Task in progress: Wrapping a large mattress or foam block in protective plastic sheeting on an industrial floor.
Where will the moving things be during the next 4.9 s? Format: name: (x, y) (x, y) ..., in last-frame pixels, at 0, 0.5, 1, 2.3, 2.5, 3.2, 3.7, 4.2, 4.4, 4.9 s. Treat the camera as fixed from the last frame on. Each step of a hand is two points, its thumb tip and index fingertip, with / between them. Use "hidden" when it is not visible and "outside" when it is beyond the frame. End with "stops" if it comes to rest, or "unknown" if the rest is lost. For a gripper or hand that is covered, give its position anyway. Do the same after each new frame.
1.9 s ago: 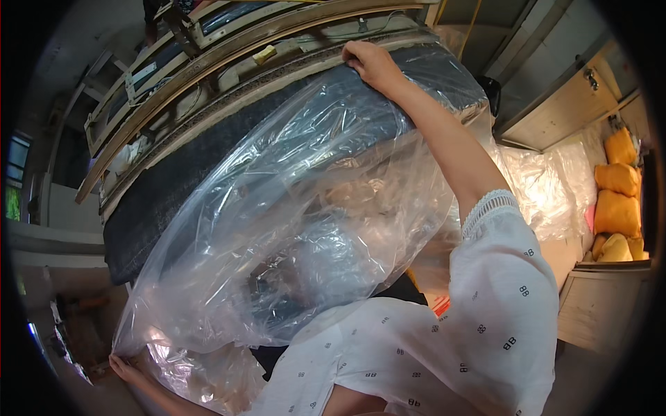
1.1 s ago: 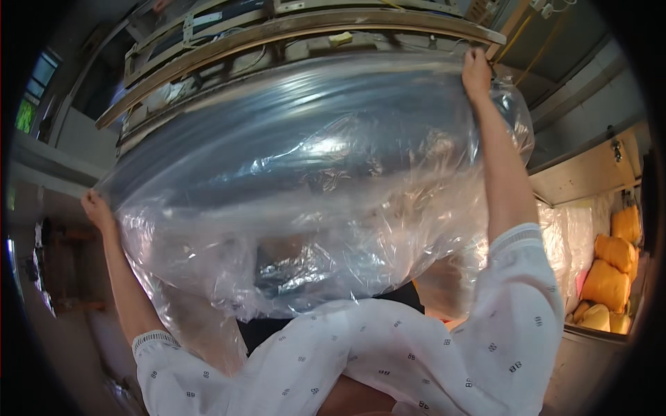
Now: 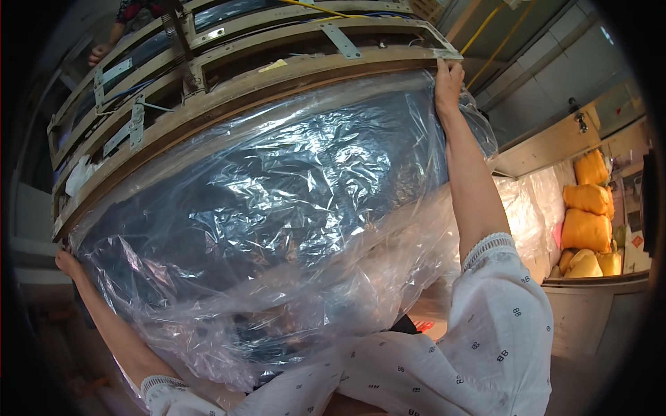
large clear plastic sheet: (281, 224) (290, 231) (342, 246) (268, 269) (267, 265) (323, 275) (278, 284) (287, 312) (298, 320) (293, 345)
left hand: (59, 245)/(63, 244) (43, 278)/(47, 276) (300, 137)/(290, 129) (121, 205)/(115, 202) (116, 197)/(111, 197) (135, 227)/(130, 222) (119, 247)/(117, 242) (118, 270)/(110, 268) (298, 354)/(294, 350) (356, 352)/(354, 335)
right hand: (439, 59)/(444, 65) (482, 104)/(474, 112) (447, 169)/(447, 162) (433, 225)/(432, 217) (376, 318)/(372, 307) (501, 171)/(508, 167) (376, 287)/(382, 277) (421, 276)/(411, 299) (402, 283)/(389, 294) (388, 338)/(379, 327)

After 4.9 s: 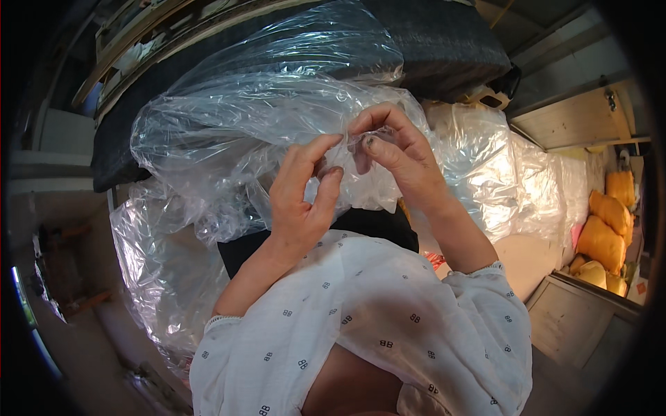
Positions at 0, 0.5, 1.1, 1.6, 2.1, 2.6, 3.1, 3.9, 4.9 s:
large clear plastic sheet: (271, 130) (272, 128) (272, 128) (283, 129) (295, 106) (295, 99) (291, 101) stops
left hand: (335, 174)/(334, 139) (333, 192)/(338, 143) (330, 193)/(334, 154) (266, 47)/(268, 53) (278, 3)/(275, 6) outside/(269, 9) outside/(275, 6) (273, 2)/(273, 3) outside/(270, 10)
right hand: (368, 141)/(360, 129) (365, 134)/(344, 102) (363, 130)/(360, 125) outside outside outside outside outside outside

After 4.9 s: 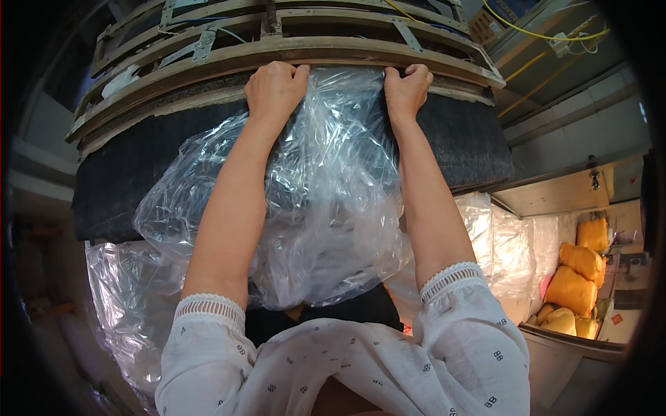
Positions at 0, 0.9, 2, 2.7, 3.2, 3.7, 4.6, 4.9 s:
large clear plastic sheet: (297, 192) (264, 221) (311, 213) (286, 245) (303, 240) (267, 201) (274, 183) (267, 176)
left hand: (308, 67)/(291, 78) (377, 161)/(379, 153) (156, 190)/(155, 187) (122, 292)/(122, 291) (199, 321)/(198, 322) (109, 160)/(113, 159) (143, 107)/(136, 123) (128, 114)/(128, 119)
right hand: (391, 68)/(408, 72) (454, 119)/(423, 109) (435, 143)/(436, 143) (347, 134)/(352, 127) (335, 124)/(340, 110) (392, 65)/(401, 65) (399, 65)/(416, 72) (394, 79)/(403, 86)

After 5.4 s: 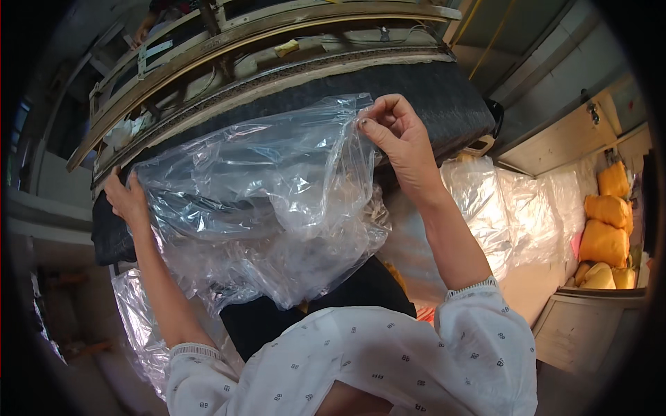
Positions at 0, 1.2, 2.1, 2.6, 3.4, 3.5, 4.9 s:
large clear plastic sheet: (265, 198) (305, 214) (308, 224) (319, 216) (289, 181) (289, 181) (276, 204)
left hand: (129, 167)/(124, 165) (321, 219)/(320, 216) (320, 215)/(314, 212) (312, 207)/(306, 202) (269, 69)/(265, 79) (271, 68)/(266, 79) (240, 199)/(247, 202)
right hand: (367, 124)/(374, 114) (384, 180)/(380, 164) (385, 166)/(365, 144) (371, 165)/(370, 155) (336, 55)/(343, 55) (337, 56)/(345, 55) (332, 127)/(333, 111)

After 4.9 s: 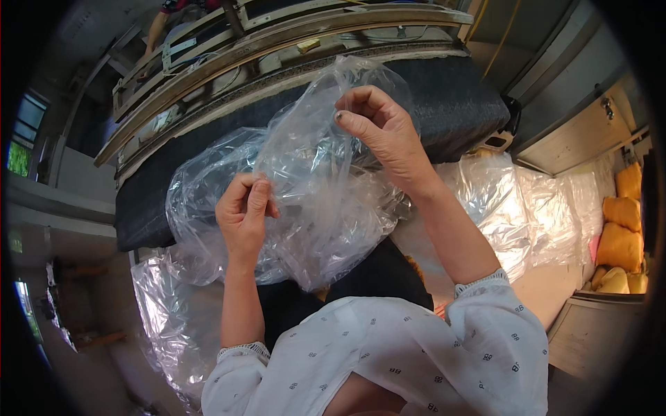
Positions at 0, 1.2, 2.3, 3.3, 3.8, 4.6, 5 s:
large clear plastic sheet: (297, 187) (283, 255) (349, 172) (303, 195) (245, 215) (313, 195) (266, 224)
right hand: (348, 114)/(349, 101) (403, 119)/(394, 124) (485, 83)/(484, 71) (350, 273)/(342, 281) (319, 253)/(310, 254) (323, 302)/(330, 290) (304, 260)/(288, 265)

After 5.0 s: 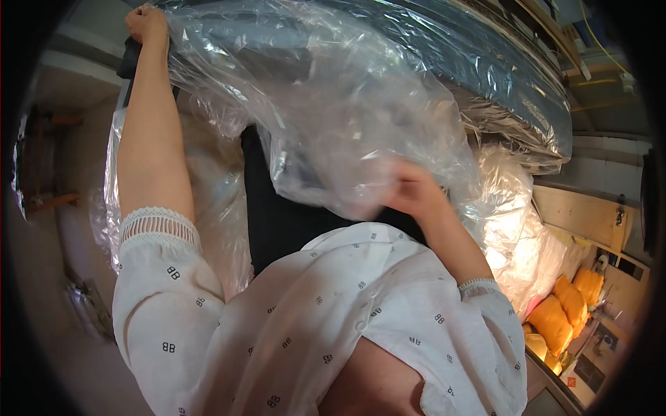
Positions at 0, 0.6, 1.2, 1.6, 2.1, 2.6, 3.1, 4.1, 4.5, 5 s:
large clear plastic sheet: (349, 104) (352, 82) (410, 92) (439, 112) (441, 123) (389, 106) (443, 101) (427, 109) (435, 75) (382, 73)
left hand: (144, 7)/(141, 10) outside/(150, 2) (159, 4)/(155, 5) (165, 5)/(161, 5) (155, 6)/(151, 7) (136, 19)/(130, 22) (115, 39)/(112, 40) (49, 128)/(50, 124) (65, 64)/(73, 53) outside
right hand: (397, 163)/(368, 160) (367, 186)/(368, 178) (550, 183)/(534, 157) (546, 211)/(539, 194) (542, 217)/(531, 221) (451, 148)/(454, 143) (582, 134)/(578, 123) (532, 81)/(539, 75) (589, 77)/(585, 70) (561, 87)/(561, 89)

